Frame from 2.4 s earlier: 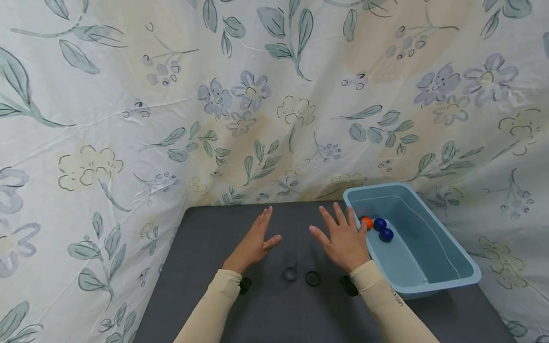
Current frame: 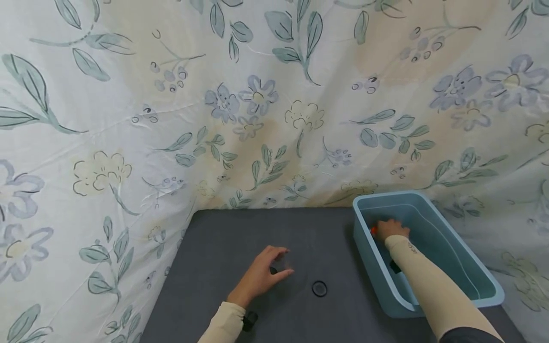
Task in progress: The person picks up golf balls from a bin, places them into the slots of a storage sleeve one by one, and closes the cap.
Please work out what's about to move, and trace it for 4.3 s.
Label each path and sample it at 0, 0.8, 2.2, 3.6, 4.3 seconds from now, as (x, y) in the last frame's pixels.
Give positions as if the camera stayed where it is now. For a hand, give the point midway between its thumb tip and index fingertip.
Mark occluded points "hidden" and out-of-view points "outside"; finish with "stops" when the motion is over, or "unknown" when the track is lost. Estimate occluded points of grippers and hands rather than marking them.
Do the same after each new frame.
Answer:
orange golf ball: (374, 231) (379, 215) (332, 231) (288, 273) (289, 272)
clear plastic storage sleeve: (279, 264) (282, 263) (291, 264) stops
left hand: (293, 263) (297, 261) (306, 262) stops
right hand: (383, 234) (384, 218) (331, 230) (343, 216) (380, 207)

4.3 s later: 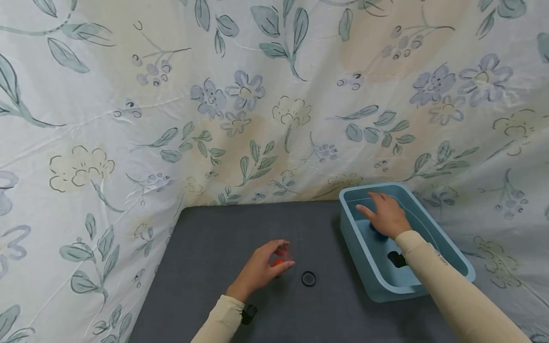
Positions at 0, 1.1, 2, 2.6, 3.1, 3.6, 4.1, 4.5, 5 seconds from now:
blue golf ball: hidden hidden (372, 215) (368, 207) (339, 208) (303, 226) (287, 245) (282, 258) (282, 258)
right hand: (365, 200) (377, 216) (375, 221) (366, 206) (337, 205) (303, 222) (288, 239) (309, 216) (350, 197)

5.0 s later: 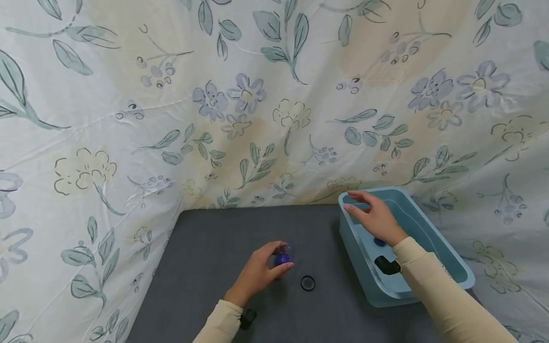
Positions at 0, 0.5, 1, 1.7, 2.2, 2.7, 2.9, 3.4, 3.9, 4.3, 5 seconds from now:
blue golf ball: (380, 240) (380, 240) (380, 240) (373, 223) (369, 212) (343, 208) (325, 216) (292, 234) (284, 245) (279, 250) (277, 256)
right hand: (350, 199) (375, 212) (379, 227) (384, 235) (369, 214) (340, 208) (323, 213) (291, 232) (291, 234) (303, 243) (302, 277)

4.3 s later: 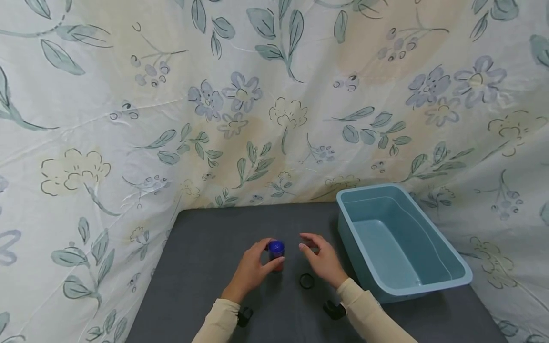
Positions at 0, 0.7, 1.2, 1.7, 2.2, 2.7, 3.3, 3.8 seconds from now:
blue golf ball: (276, 249) (275, 255) (276, 257) (276, 260) (276, 260) (276, 260) hidden hidden
round black cap: (306, 280) (306, 277) (306, 277) (303, 265) (299, 244) (284, 246) (274, 251) (274, 255)
right hand: (301, 242) (300, 276) (302, 280) (300, 262) (293, 242) (285, 248) (278, 254) (276, 259)

